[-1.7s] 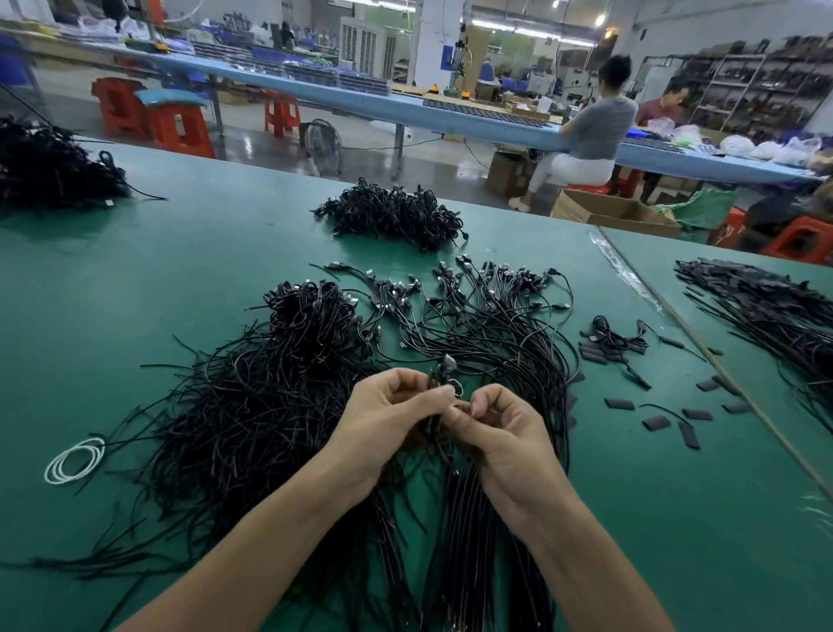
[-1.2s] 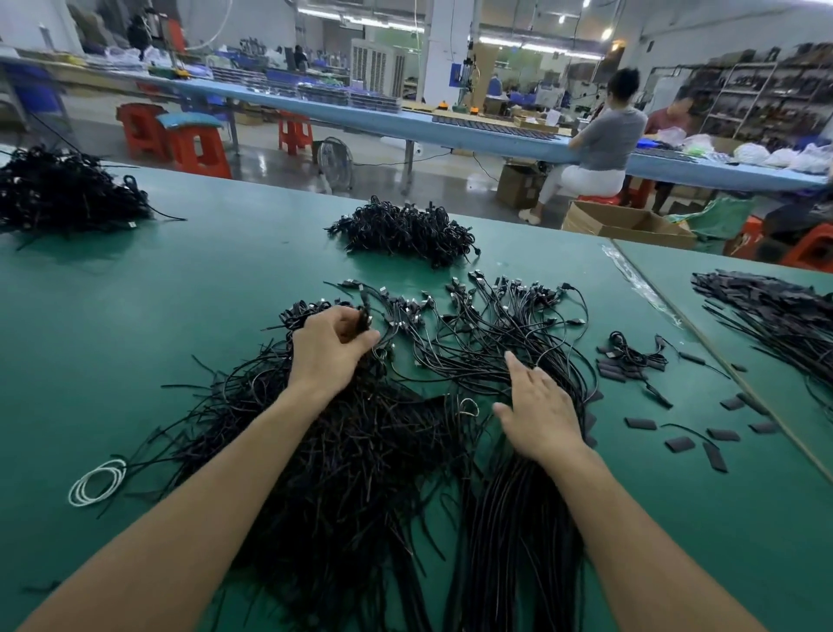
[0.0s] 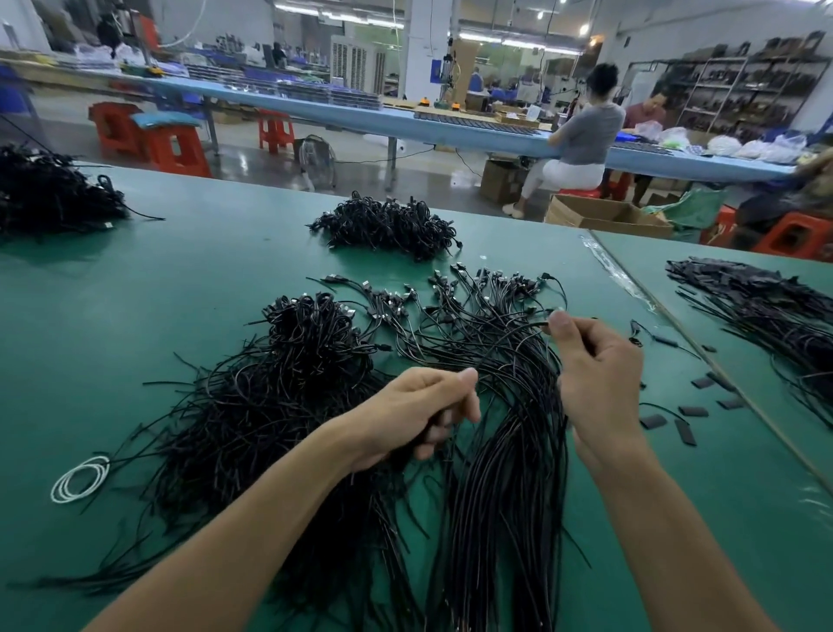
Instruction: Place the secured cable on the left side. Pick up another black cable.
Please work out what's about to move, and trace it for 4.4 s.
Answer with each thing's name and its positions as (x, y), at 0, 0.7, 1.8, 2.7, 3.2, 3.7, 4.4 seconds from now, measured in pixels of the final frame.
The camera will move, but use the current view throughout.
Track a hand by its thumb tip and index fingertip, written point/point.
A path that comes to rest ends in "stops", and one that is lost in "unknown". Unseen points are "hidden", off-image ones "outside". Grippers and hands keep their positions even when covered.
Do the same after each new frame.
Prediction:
black USB cable: (501, 341) (425, 409) (422, 410) (419, 398) (419, 449) (422, 490) (366, 441)
left hand: (475, 370)/(475, 419) (409, 306)/(447, 329) (422, 338)/(470, 352) (421, 340)/(458, 352) (454, 393)/(424, 468) (448, 421)/(424, 484) (376, 377)/(365, 435)
right hand: (557, 307)/(544, 324) (450, 412)/(444, 431) (444, 420)/(450, 452) (434, 430)/(418, 450) (444, 426)/(462, 423) (436, 444)/(452, 449) (407, 404)/(395, 391)

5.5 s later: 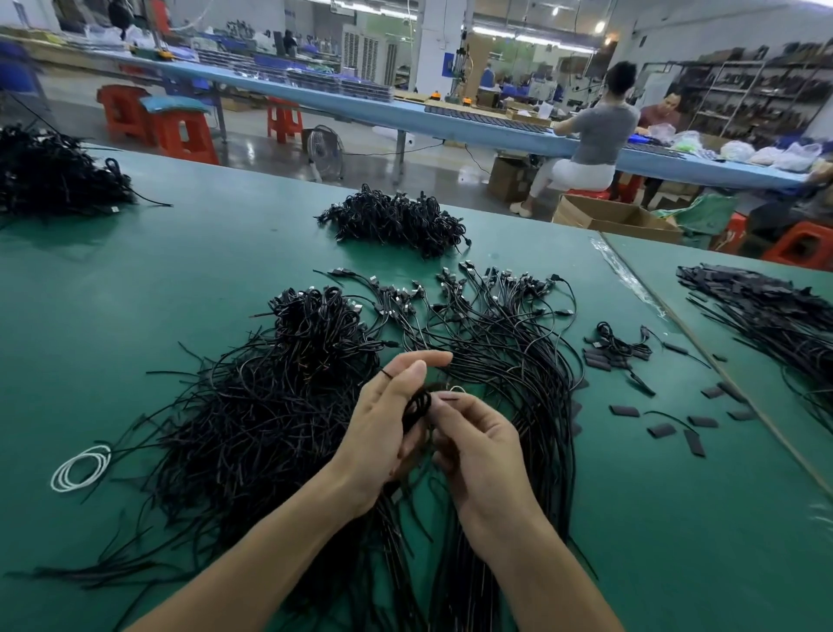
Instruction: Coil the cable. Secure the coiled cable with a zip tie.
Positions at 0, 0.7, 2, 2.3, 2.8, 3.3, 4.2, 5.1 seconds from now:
black USB cable: (414, 420) (401, 500) (434, 477) (419, 500) (449, 431) (432, 427) stops
thin black tie: (410, 388) hidden hidden hidden hidden (477, 444) (483, 429) hidden
left hand: (415, 363)/(453, 365) (440, 451)/(440, 476) (460, 507)/(474, 489) (460, 493)/(461, 479) (448, 411)/(486, 388) (476, 403)/(456, 391) (439, 380)/(458, 384) (427, 390)/(450, 390)
right hand: (424, 398)/(421, 404) (425, 476)/(421, 476) (447, 461)/(446, 458) (443, 451)/(448, 455) (455, 402)/(464, 402) (440, 421)/(447, 410) (444, 431)/(456, 415) (441, 440)/(447, 424)

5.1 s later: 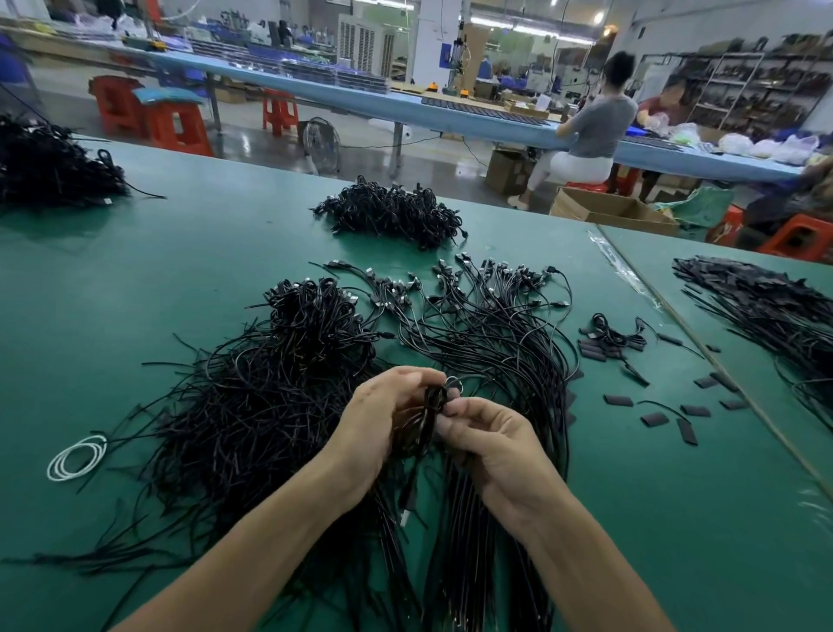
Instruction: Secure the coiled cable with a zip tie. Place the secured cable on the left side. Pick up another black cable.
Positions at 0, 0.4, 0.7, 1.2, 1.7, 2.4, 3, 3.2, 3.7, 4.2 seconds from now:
black USB cable: (428, 420) (431, 407) (395, 381) (324, 298) hidden hidden hidden hidden hidden hidden
black USB cable: hidden hidden hidden hidden (479, 370) (464, 344) (471, 383) (429, 421) (436, 428) (415, 403)
left hand: (421, 378)/(444, 379) (437, 417)/(442, 385) (387, 356)/(399, 354) (331, 312)/(343, 284) (354, 319)/(370, 293) (414, 317)/(385, 339) (465, 389)/(419, 445) (448, 334)/(447, 399) (452, 376)/(451, 452) (412, 340)/(445, 359)
right hand: (435, 428)/(441, 412) (437, 411)/(446, 401) (448, 385)/(449, 378) (444, 410)/(440, 389) (492, 368)/(492, 369) (543, 357)/(537, 373) (494, 359)/(483, 368) (440, 405)/(440, 435) (438, 398)/(451, 409) (425, 417)/(435, 449)

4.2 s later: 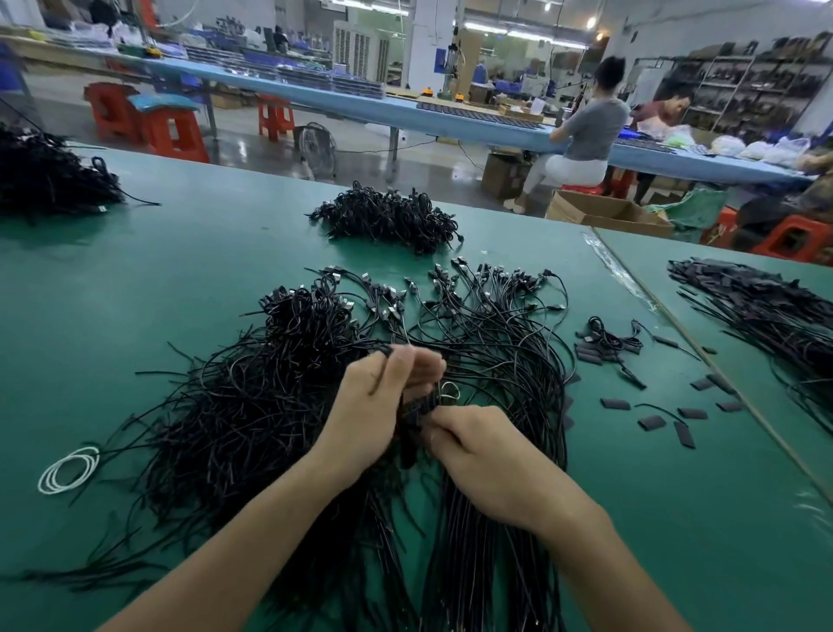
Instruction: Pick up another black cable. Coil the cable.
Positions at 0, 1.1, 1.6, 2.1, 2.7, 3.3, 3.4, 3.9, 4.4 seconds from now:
black USB cable: (410, 410) (419, 440) (419, 467) (382, 418) (361, 397) (407, 413) (399, 411) (390, 401) (389, 469)
thin black tie: hidden hidden hidden hidden (426, 418) (410, 392) (404, 386) (386, 376) hidden
left hand: (407, 347)/(441, 366) (442, 386)/(425, 457) (432, 389)/(402, 455) (385, 362)/(398, 421) (362, 340)/(368, 401) (405, 376)/(430, 393) (390, 364)/(440, 391) (370, 350)/(426, 394) (420, 390)/(408, 464)
right hand: (421, 424)/(431, 456) (430, 413)/(445, 424) (425, 420)/(440, 421) (435, 360)/(425, 379) (418, 433)/(420, 432) (417, 406)/(400, 395) (418, 418)/(394, 403) (408, 429)/(399, 423) (398, 442)/(396, 451)

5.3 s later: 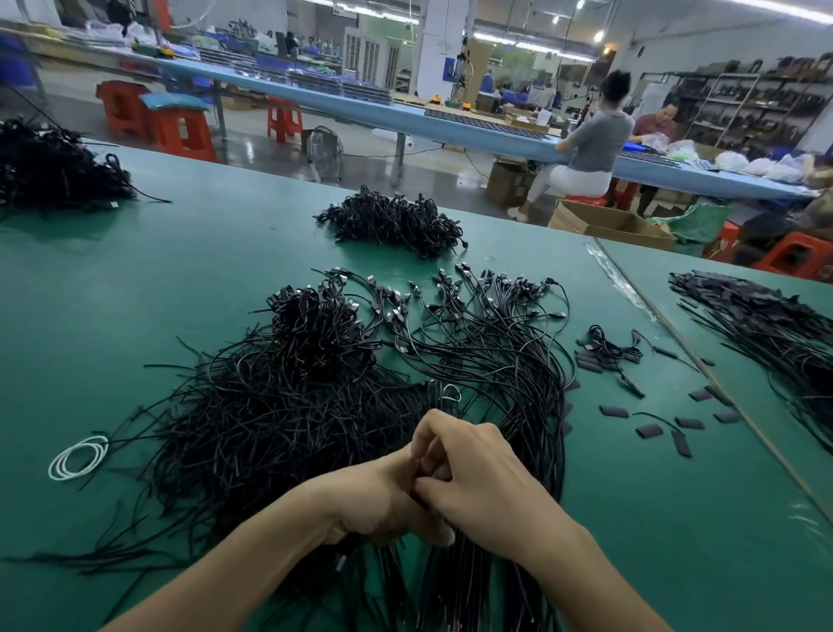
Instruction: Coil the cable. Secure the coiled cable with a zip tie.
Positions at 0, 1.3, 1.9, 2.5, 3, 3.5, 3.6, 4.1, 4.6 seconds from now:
black USB cable: (410, 498) (445, 403) (446, 406) (446, 395) (422, 419) (438, 397) (438, 398) (387, 388) (345, 286)
left hand: (443, 535)/(464, 491) (457, 421)/(456, 398) (448, 420)/(434, 376) (454, 425)/(427, 405) (404, 382)/(431, 361) (462, 430)/(420, 411) (452, 421)/(417, 407) (410, 389)/(386, 363) (362, 298)/(370, 284)
right hand: (416, 477)/(414, 459) (452, 414)/(478, 411) (444, 426)/(473, 424) (459, 401)/(497, 405) (428, 432)/(463, 432) (450, 408)/(487, 416) (447, 409)/(484, 417) (453, 420)/(457, 416) (469, 388)/(473, 384)

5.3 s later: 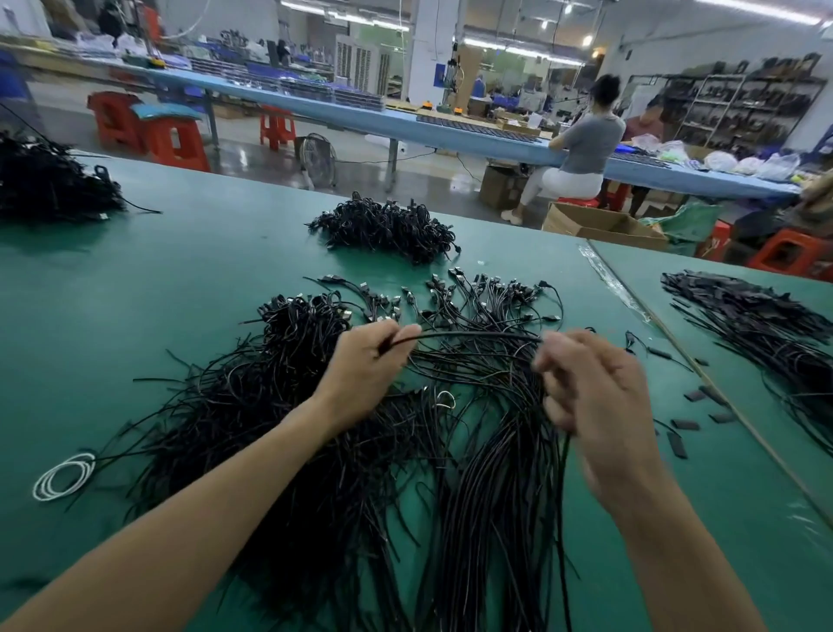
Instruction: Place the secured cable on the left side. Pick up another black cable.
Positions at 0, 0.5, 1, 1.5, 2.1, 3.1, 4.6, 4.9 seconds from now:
black USB cable: (488, 335) (446, 408) (456, 416) (424, 419) (416, 433) (423, 438) (370, 449) (344, 421)
left hand: (416, 331)/(406, 363) (435, 398)/(399, 437) (477, 446)/(430, 498) (439, 364)/(456, 399) (422, 348)/(474, 383) (440, 380)/(462, 412) (374, 385)/(381, 449) (343, 363)/(346, 426)
right hand: (547, 331)/(536, 371) (459, 421)/(444, 411) (470, 387)/(460, 398) (420, 454)/(433, 487) (442, 437)/(433, 470) (422, 470)/(424, 498) (417, 383)/(411, 400) (409, 444)/(419, 433)

